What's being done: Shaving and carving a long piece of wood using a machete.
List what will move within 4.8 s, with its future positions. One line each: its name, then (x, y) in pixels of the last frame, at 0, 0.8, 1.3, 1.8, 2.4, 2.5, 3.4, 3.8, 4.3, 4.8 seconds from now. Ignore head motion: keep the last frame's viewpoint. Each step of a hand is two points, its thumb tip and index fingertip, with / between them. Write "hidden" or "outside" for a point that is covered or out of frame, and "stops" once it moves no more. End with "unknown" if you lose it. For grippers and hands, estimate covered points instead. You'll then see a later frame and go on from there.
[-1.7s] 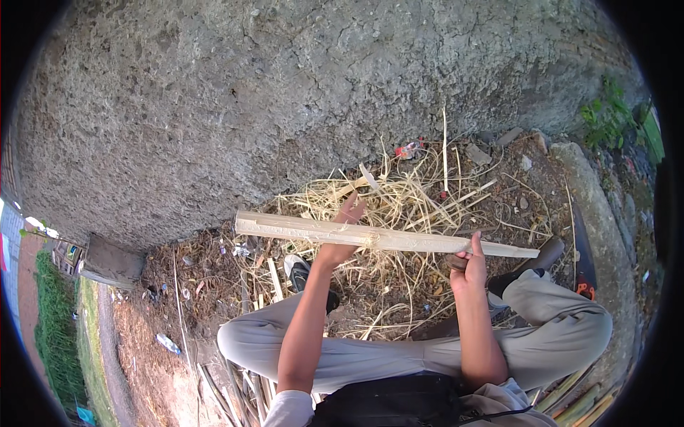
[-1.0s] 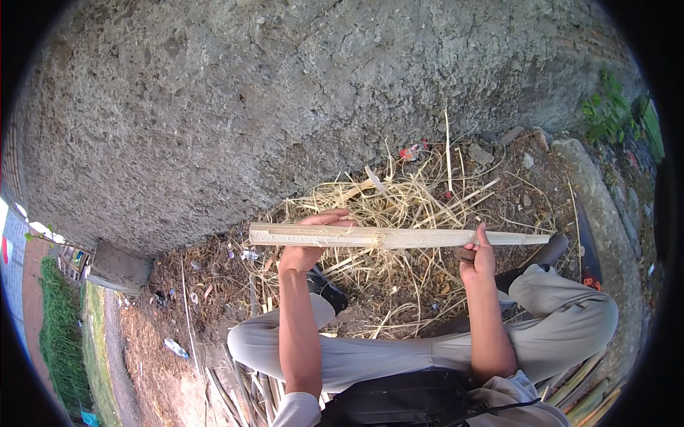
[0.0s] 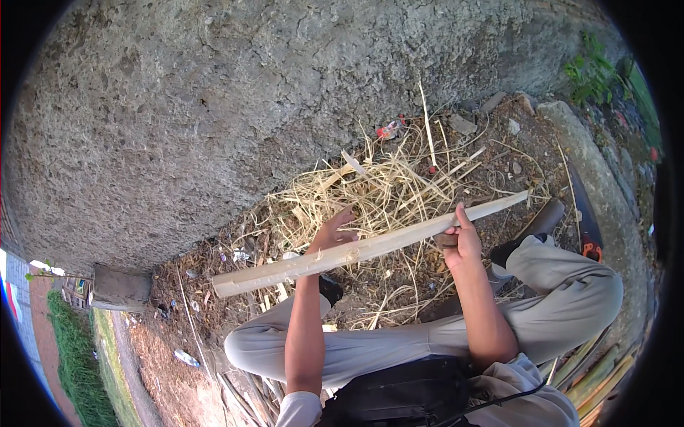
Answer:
long split bamboo strip: (383, 243) (410, 221) (412, 218) (426, 214) (430, 218) (430, 218) (441, 214) (437, 209) (428, 214) (416, 215)
machete with wooden handle: (449, 240) (453, 234) (456, 232) (459, 230) (482, 222) (481, 222) (461, 225) stops
left hand: (354, 227)/(351, 204) (361, 216)/(365, 218) (364, 216)/(371, 214) (378, 237)/(366, 233) (362, 221)/(365, 216) (362, 221)/(364, 216) (358, 220)/(357, 222) (286, 217)/(278, 205) (325, 208)/(327, 208) (233, 214)/(240, 218)
right hand: (461, 200)/(458, 210) (469, 202)/(465, 208) (473, 202)/(469, 210) (477, 202)/(472, 210) (470, 202)/(468, 209) (469, 202)/(467, 209) (480, 200)/(474, 209) stops

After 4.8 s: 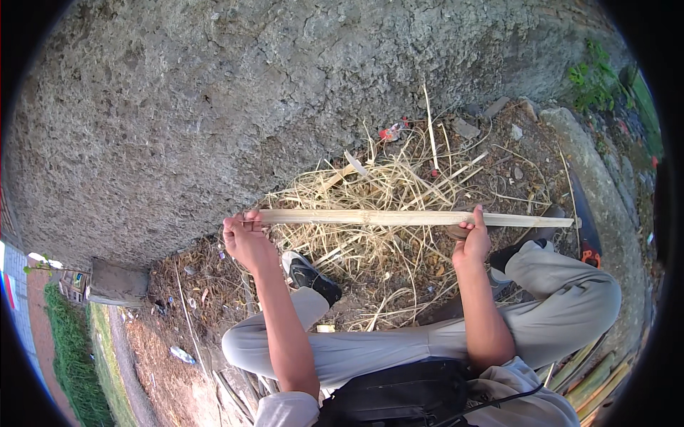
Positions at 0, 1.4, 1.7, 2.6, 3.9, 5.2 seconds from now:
long split bamboo strip: (415, 218) (408, 216) (410, 221) (408, 212) (401, 213) (340, 222)
machete with wooden handle: (460, 227) (477, 187) (478, 180) (490, 184) (448, 226) (417, 207)
left hand: (231, 214)/(237, 218) (231, 239)/(241, 234) (230, 237)/(245, 240) (280, 224)/(280, 211) (281, 213)/(286, 211) (130, 293)/(160, 311)
right hand: (481, 204)/(474, 212) (456, 205)/(455, 199) (449, 213)/(455, 202) (462, 206)/(466, 199) (467, 199)/(460, 207) (405, 225)/(407, 233)

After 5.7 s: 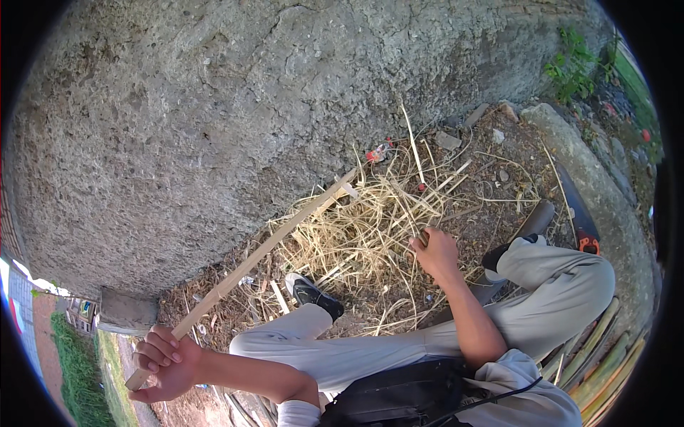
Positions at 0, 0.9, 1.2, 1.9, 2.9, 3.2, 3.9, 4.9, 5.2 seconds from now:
long split bamboo strip: (267, 246) (263, 286) (269, 288) (273, 290) (278, 271) (310, 291) (307, 272) (311, 271) (308, 278)
machete with wooden handle: (409, 213) (217, 281) (240, 282) (217, 310) (268, 268) (253, 295) (311, 251) (332, 253) (263, 292)
left hand: (133, 394)/(156, 368) (172, 412)/(219, 382) (179, 417)/(227, 384) (187, 423)/(230, 391) outside/(157, 421) outside/(161, 425) (104, 382)/(137, 371) (110, 393)/(153, 387) (113, 399)/(153, 393)
right hand: (413, 241)/(425, 237) (292, 325)/(301, 299) (299, 322)/(319, 312) (288, 330)/(309, 327) (319, 301)/(340, 309) (308, 325)/(327, 316) (351, 276)/(361, 286) (358, 273)/(369, 286) (320, 306)/(335, 315)

